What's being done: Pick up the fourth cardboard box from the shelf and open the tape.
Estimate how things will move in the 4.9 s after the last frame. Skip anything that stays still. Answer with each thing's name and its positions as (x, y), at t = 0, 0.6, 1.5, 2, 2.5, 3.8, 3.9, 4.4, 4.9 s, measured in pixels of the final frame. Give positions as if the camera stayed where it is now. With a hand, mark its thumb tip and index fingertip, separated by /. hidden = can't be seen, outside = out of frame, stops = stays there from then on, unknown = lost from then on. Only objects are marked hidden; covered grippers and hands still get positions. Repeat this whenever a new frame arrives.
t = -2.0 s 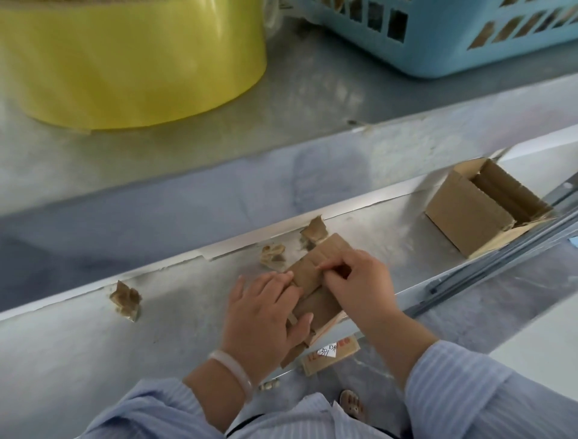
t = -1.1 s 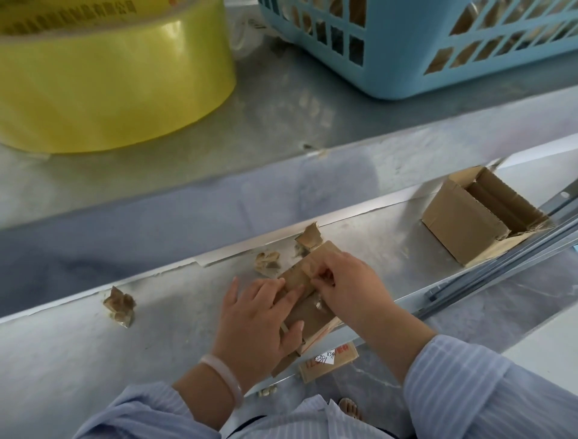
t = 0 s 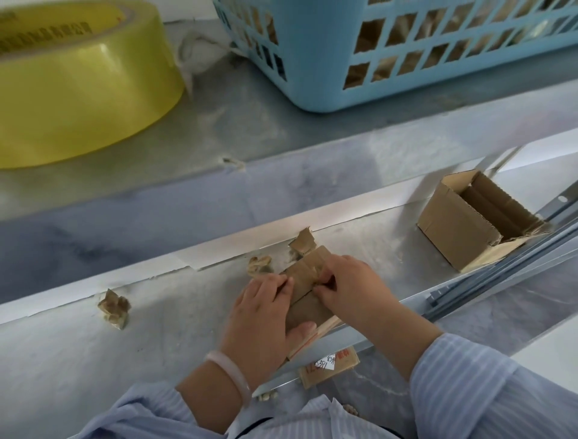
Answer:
small cardboard box with red print: (302, 299) (311, 296) (326, 294) (327, 292) (327, 296) stops
crumpled strip of tape with brown paper: (318, 272) (331, 269) (359, 270) (352, 267) (354, 273) (355, 273) (353, 274) (355, 275) (360, 272)
left hand: (312, 320)/(288, 288) (321, 312)/(293, 278) (332, 312)/(299, 268) (341, 297)/(297, 268) (337, 302)/(296, 274) (340, 312)/(307, 273) stops
right hand: (318, 282)/(322, 278) (330, 278)/(328, 262) (363, 262)/(358, 263) (361, 264)/(363, 273) (364, 301)/(366, 300) (377, 236)/(369, 235) (363, 242)/(349, 242) (339, 259)/(340, 258) (344, 250)/(344, 253)

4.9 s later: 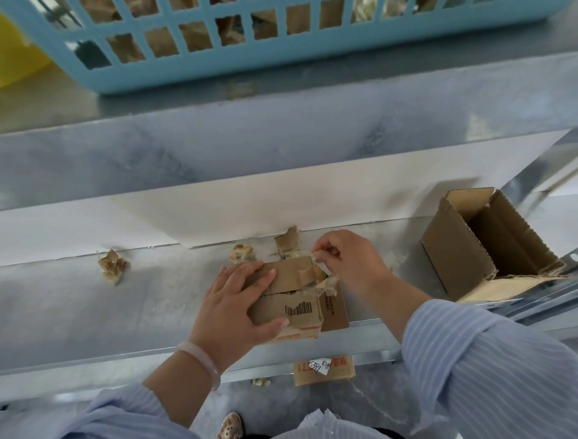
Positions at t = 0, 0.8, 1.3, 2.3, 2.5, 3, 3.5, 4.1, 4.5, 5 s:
crumpled strip of tape with brown paper: (324, 279) (308, 276) (321, 278) (329, 283) (315, 279) (325, 292) (321, 283) (325, 292) (320, 276) (321, 272)
left hand: (287, 316)/(273, 270) (284, 305)/(273, 270) (281, 299)/(279, 269) stops
right hand: (315, 252)/(312, 255) (315, 271)/(305, 282) (316, 279)/(317, 283) (330, 281)/(331, 276) (323, 281)/(308, 274) (324, 285)/(322, 279) (314, 296)/(319, 271) (325, 301)/(311, 278) (318, 281)/(320, 286) (319, 274)/(326, 256)

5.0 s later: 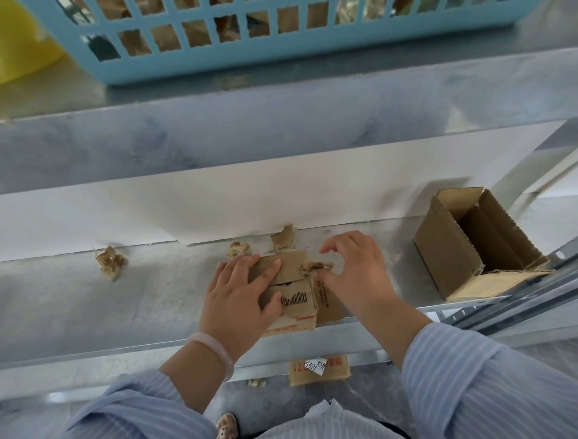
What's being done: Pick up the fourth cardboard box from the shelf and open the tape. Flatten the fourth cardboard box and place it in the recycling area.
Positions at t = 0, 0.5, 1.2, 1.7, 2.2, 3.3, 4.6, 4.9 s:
small cardboard box with red print: (282, 291) (282, 291) (281, 291) (282, 292) (282, 291) (270, 296) (279, 289) (280, 288)
crumpled strip of tape with brown paper: (315, 267) (311, 268) (326, 275) (365, 246) (364, 264) (333, 237) stops
left hand: (276, 293)/(274, 264) (277, 293)/(274, 264) (277, 292)/(274, 263) (277, 292)/(274, 264) (277, 285)/(268, 250) (222, 279)/(223, 283) (257, 291)/(232, 249) (213, 317)/(230, 262)
right hand: (314, 269)/(320, 252) (301, 271)/(307, 261) (333, 267)/(333, 269) (374, 232)/(371, 234) (357, 241)/(356, 220) (316, 275)/(318, 280) (302, 284)/(311, 239) (341, 288)/(324, 237)

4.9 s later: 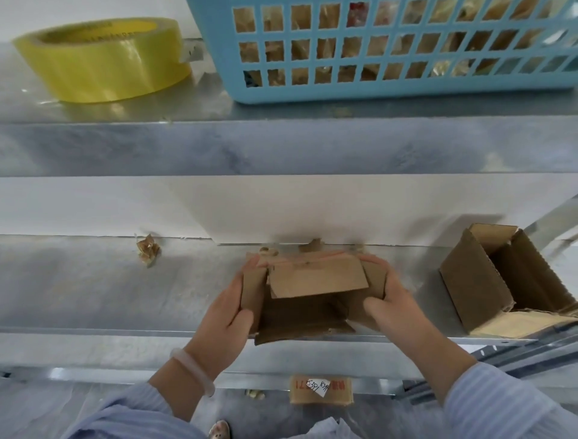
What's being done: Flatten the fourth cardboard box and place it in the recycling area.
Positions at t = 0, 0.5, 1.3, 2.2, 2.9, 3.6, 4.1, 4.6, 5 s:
small cardboard box with red print: (312, 294) (325, 311) (333, 344) (334, 322) (334, 320) (334, 331) stops
crumpled yellowish tape wad: (267, 251) (267, 251) (267, 251) (267, 251) (267, 251) (267, 251) (267, 251) (257, 271) (234, 263)
left hand: (247, 312)/(270, 263) (266, 336)/(303, 309) (312, 359)/(312, 324) (333, 335)/(327, 296) (321, 333)/(314, 294) (317, 331)/(312, 299) (281, 292)/(267, 265) (253, 308)/(266, 292) (255, 286)/(244, 263)
right hand: (368, 304)/(357, 253) (394, 269)/(359, 294) (378, 349)/(375, 345) (338, 330)/(346, 295) (353, 346)/(361, 289) (354, 344)/(363, 297) (353, 340)/(363, 296) (355, 341)/(365, 289) (355, 342)/(365, 289)

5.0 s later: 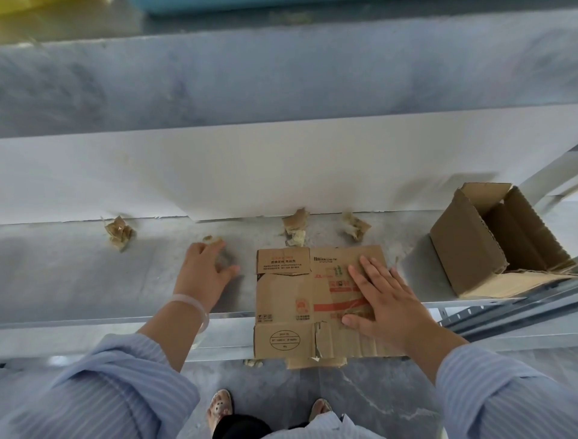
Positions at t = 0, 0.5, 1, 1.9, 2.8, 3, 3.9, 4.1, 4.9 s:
small cardboard box with red print: (323, 301) (324, 301) (329, 305) (201, 345) outside outside outside outside outside
crumpled yellowish tape wad: (212, 242) (248, 234) stops
left hand: (237, 264)/(224, 240) (225, 251)/(228, 236) (267, 315)/(250, 303) (172, 337)/(162, 295) outside outside outside outside outside
right hand: (343, 314)/(352, 259) (343, 313)/(353, 259) (354, 315)/(368, 270) (270, 358)/(307, 304) outside outside outside outside outside

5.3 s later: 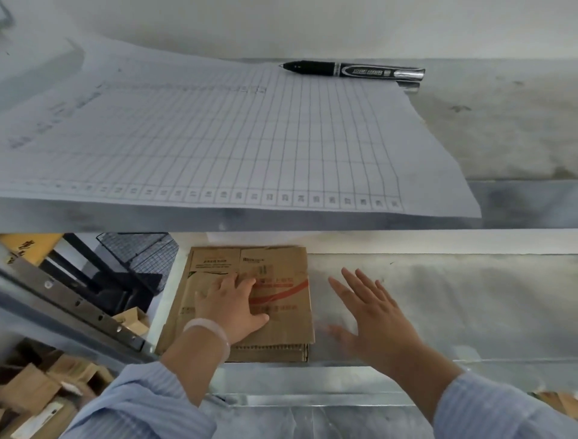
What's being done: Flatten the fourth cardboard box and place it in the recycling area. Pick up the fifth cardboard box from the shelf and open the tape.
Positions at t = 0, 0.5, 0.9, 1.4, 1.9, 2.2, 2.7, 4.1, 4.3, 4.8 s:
small cardboard box with red print: (250, 297) (266, 303) hidden hidden hidden hidden hidden hidden hidden hidden
left hand: (269, 312)/(255, 276) (444, 307)/(437, 264) outside outside outside outside outside outside outside outside
right hand: (325, 323)/(331, 270) (491, 334)/(496, 282) outside outside outside outside outside outside outside outside

